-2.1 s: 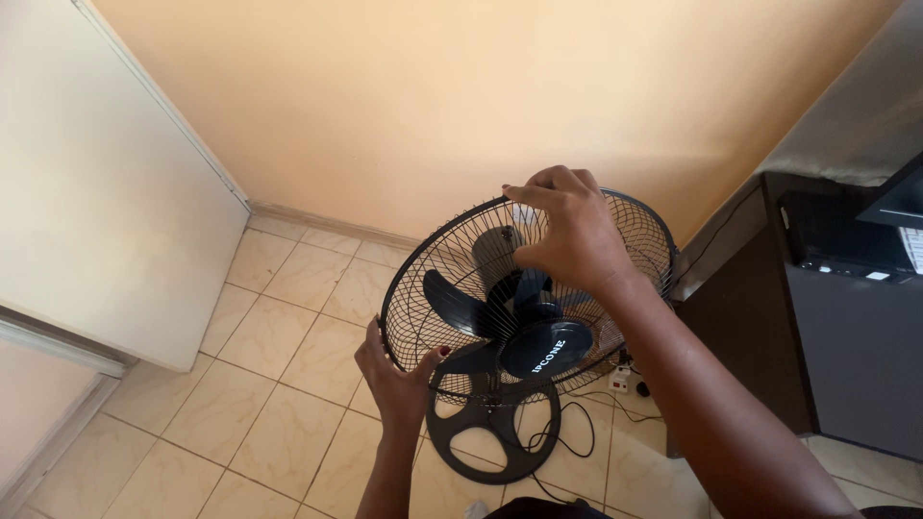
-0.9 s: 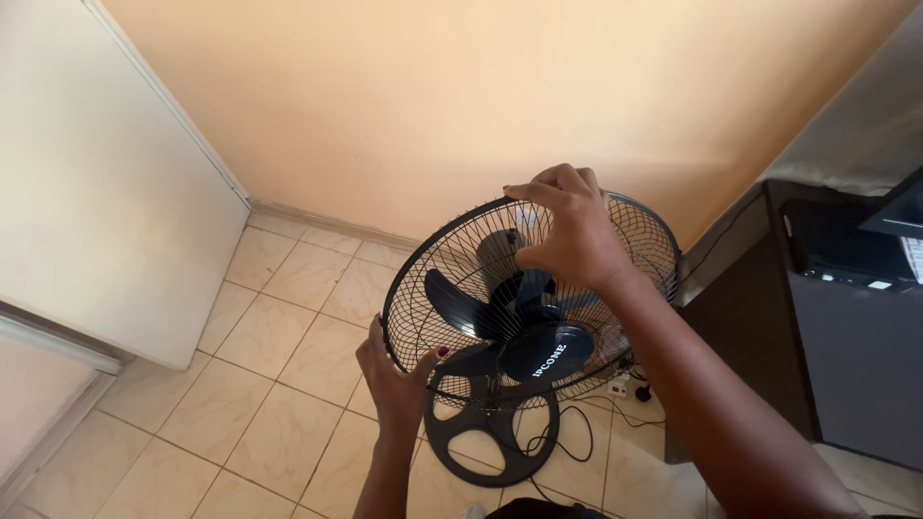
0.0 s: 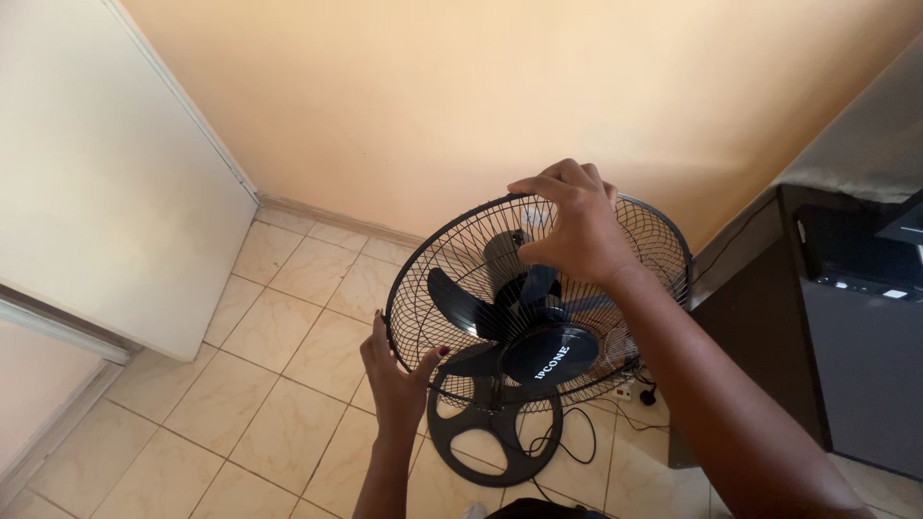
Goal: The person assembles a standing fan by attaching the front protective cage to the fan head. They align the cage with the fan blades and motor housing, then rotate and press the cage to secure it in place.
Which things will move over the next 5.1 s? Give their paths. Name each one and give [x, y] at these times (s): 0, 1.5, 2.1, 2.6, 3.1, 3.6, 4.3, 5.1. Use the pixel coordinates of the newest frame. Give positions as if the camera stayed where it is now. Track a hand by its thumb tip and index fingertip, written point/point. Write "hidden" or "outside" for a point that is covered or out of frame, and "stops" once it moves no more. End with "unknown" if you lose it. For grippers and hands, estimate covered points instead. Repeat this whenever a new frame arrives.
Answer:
right hand: [533, 252]/[517, 192] [658, 293]/[675, 284] [656, 291]/[680, 292] [651, 294]/[698, 255] [651, 290]/[695, 245] [651, 292]/[690, 249] [656, 287]/[689, 248] [655, 285]/[683, 245]

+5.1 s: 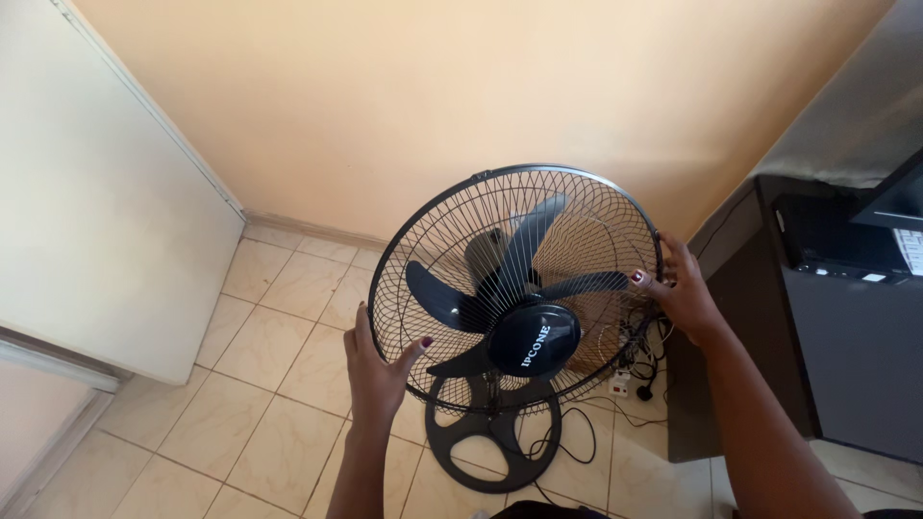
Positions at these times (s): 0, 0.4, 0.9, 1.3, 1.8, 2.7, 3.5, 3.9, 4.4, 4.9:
right hand: [633, 276]/[659, 236] [631, 278]/[661, 237] [632, 277]/[659, 238] [631, 280]/[655, 269] [633, 276]/[656, 270] [630, 277]/[666, 235] [638, 275]/[663, 248] [637, 274]/[662, 247] [636, 279]/[664, 248] [634, 278]/[668, 241]

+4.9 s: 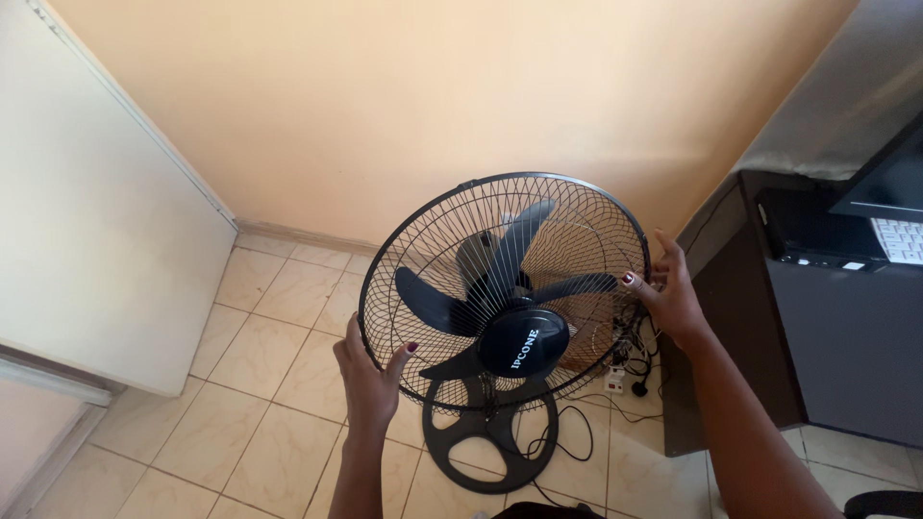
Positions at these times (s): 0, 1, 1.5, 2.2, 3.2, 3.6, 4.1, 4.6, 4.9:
left hand: [409, 344]/[351, 313] [414, 344]/[355, 312] [417, 345]/[359, 311] [446, 321]/[360, 266] [522, 258]/[472, 186] [524, 254]/[471, 184] [446, 304]/[349, 250] [426, 354]/[358, 322] [438, 357]/[349, 314]

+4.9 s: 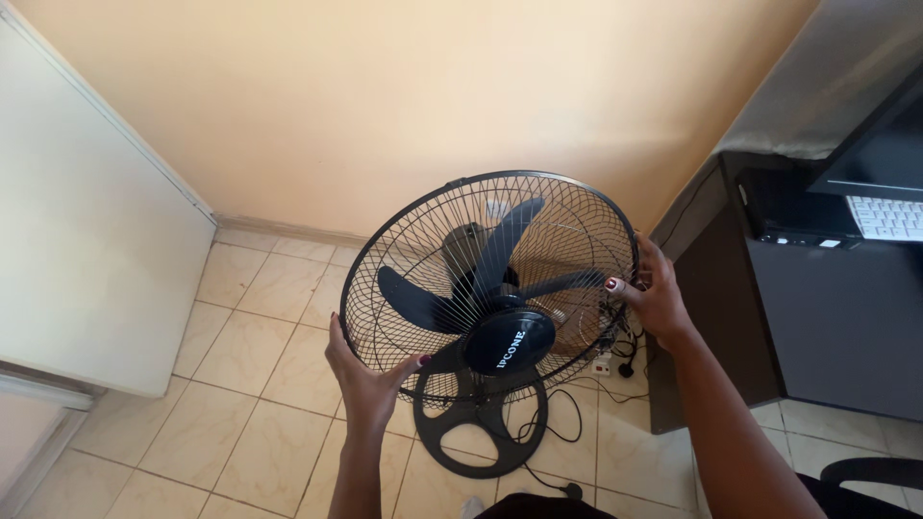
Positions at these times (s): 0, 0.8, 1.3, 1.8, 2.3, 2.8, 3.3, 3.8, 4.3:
left hand: [423, 355]/[329, 316] [412, 349]/[332, 319] [413, 350]/[332, 317] [422, 356]/[327, 319] [425, 361]/[330, 326] [422, 360]/[330, 325] [422, 362]/[333, 326] [428, 362]/[338, 331] [431, 368]/[340, 339]
right hand: [604, 283]/[637, 235] [606, 282]/[639, 239] [607, 281]/[638, 242] [604, 283]/[636, 243] [604, 283]/[636, 242] [603, 284]/[635, 237] [604, 291]/[646, 255] [599, 320]/[623, 291] [592, 338]/[610, 317]

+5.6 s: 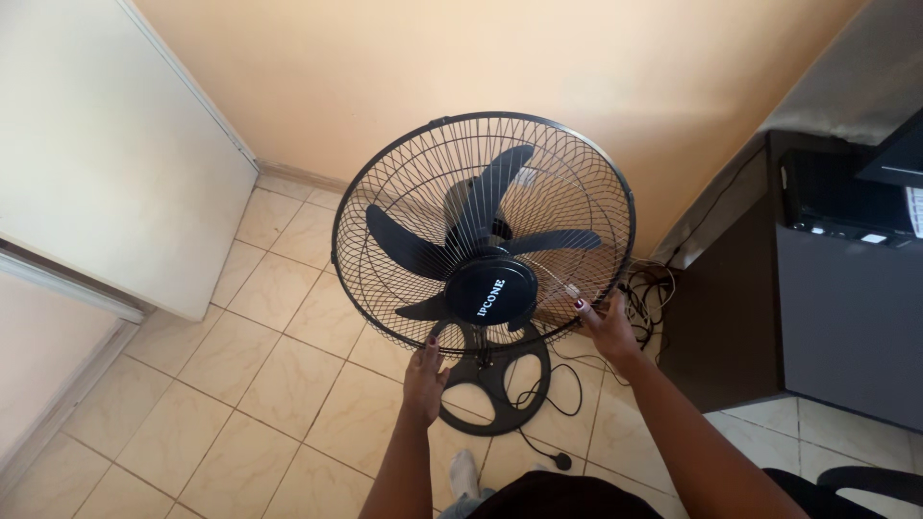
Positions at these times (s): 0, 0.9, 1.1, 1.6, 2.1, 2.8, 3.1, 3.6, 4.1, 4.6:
left hand: [429, 338]/[435, 352] [395, 347]/[429, 354] [384, 349]/[417, 357] [386, 349]/[426, 346] [402, 350]/[426, 342] [423, 352]/[427, 342] [429, 354]/[426, 338] [428, 351]/[428, 344] stops

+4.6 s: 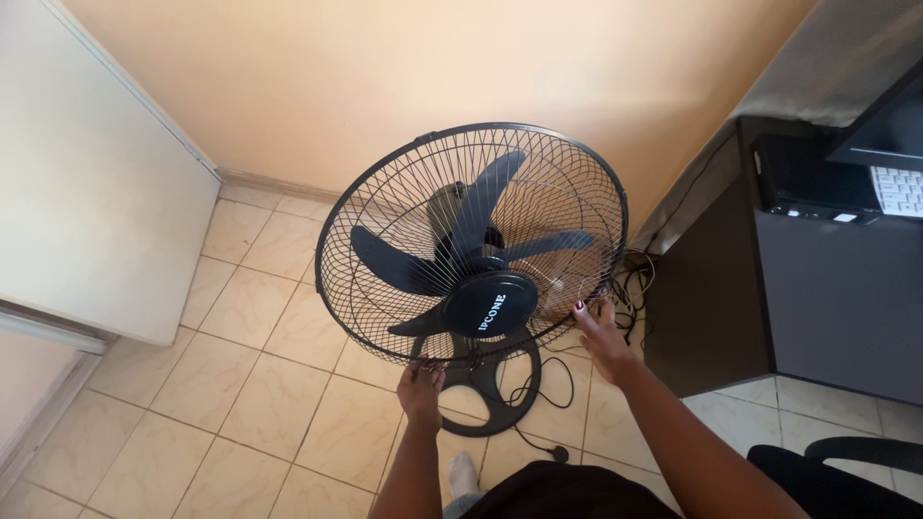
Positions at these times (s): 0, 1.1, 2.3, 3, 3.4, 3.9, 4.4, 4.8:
right hand: [578, 306]/[599, 297] [575, 332]/[574, 319] stops

